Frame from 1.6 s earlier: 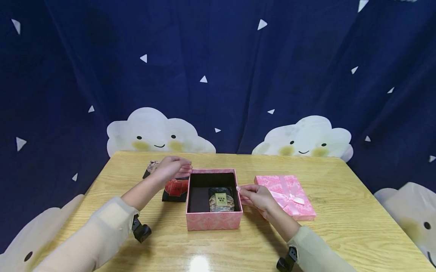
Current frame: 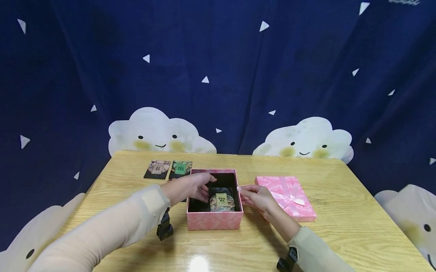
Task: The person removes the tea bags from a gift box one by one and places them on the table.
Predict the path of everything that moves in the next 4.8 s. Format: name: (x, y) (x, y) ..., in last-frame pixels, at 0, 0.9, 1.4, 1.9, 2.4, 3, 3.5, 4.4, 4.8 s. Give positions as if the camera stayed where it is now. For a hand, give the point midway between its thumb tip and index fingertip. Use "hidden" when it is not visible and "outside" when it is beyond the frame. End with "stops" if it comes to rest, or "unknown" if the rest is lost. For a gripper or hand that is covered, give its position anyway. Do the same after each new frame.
yellow-label black tea bag: (221, 199) (225, 198) (229, 197) (231, 197) (229, 197) (222, 195) (223, 196) (219, 189) (212, 180)
left hand: (214, 186) (220, 183) (230, 183) (233, 186) (234, 188) (226, 187) (228, 189) (220, 181) (211, 175)

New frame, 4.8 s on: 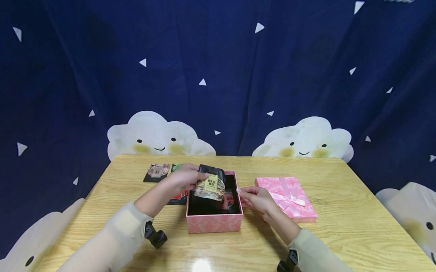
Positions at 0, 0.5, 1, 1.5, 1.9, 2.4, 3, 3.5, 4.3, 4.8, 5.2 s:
yellow-label black tea bag: (211, 183) (200, 180) (183, 177) (164, 180) (155, 185) (155, 189) (154, 193) stops
left hand: (210, 177) (193, 171) (174, 167) (159, 174) (151, 180) unknown

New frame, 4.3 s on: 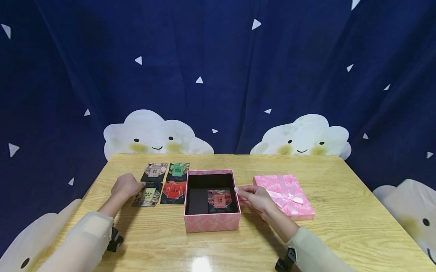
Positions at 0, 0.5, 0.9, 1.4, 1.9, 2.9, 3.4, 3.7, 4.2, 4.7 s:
left hand: (142, 187) (153, 180) (166, 174) (179, 167) (196, 164) (213, 176) (214, 186) (213, 189) (214, 189) (220, 186)

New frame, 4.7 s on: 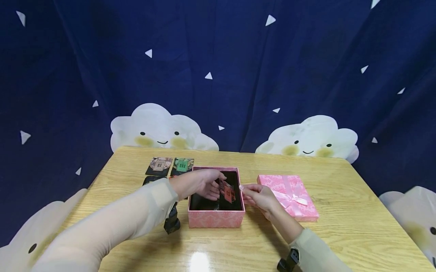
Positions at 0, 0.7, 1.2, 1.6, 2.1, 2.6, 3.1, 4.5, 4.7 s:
pink-label black tea bag: (228, 194) (234, 195) (230, 194) (227, 193) (220, 187) (214, 176) (203, 174) (174, 186) (172, 192)
left hand: (225, 184) (237, 186) unknown

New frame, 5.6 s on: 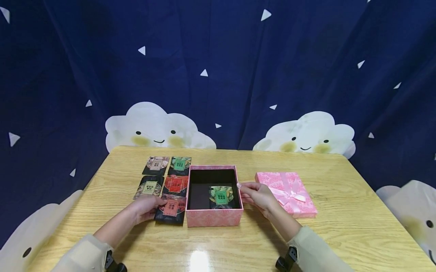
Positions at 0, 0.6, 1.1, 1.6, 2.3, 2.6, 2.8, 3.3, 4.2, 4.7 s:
pink-label black tea bag: (171, 209) (169, 215) (169, 216) (169, 223) stops
left hand: (169, 204) (164, 209) (163, 207) (170, 186) (184, 164) (190, 161) (195, 159) (210, 165) (217, 177) (214, 187)

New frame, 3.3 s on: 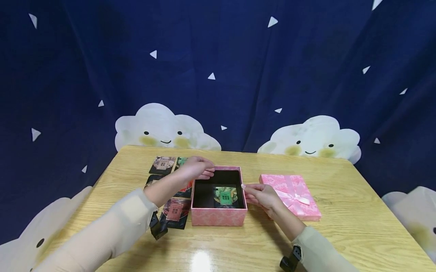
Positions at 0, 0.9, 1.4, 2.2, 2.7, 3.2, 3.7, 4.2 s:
green-label black tea bag: (225, 197) (225, 197) (225, 197) (229, 194) (234, 191) (236, 193) (233, 192) (230, 188)
left hand: (215, 165) (222, 177) (219, 187) (225, 184) (234, 182) (239, 189) (235, 188) (231, 184)

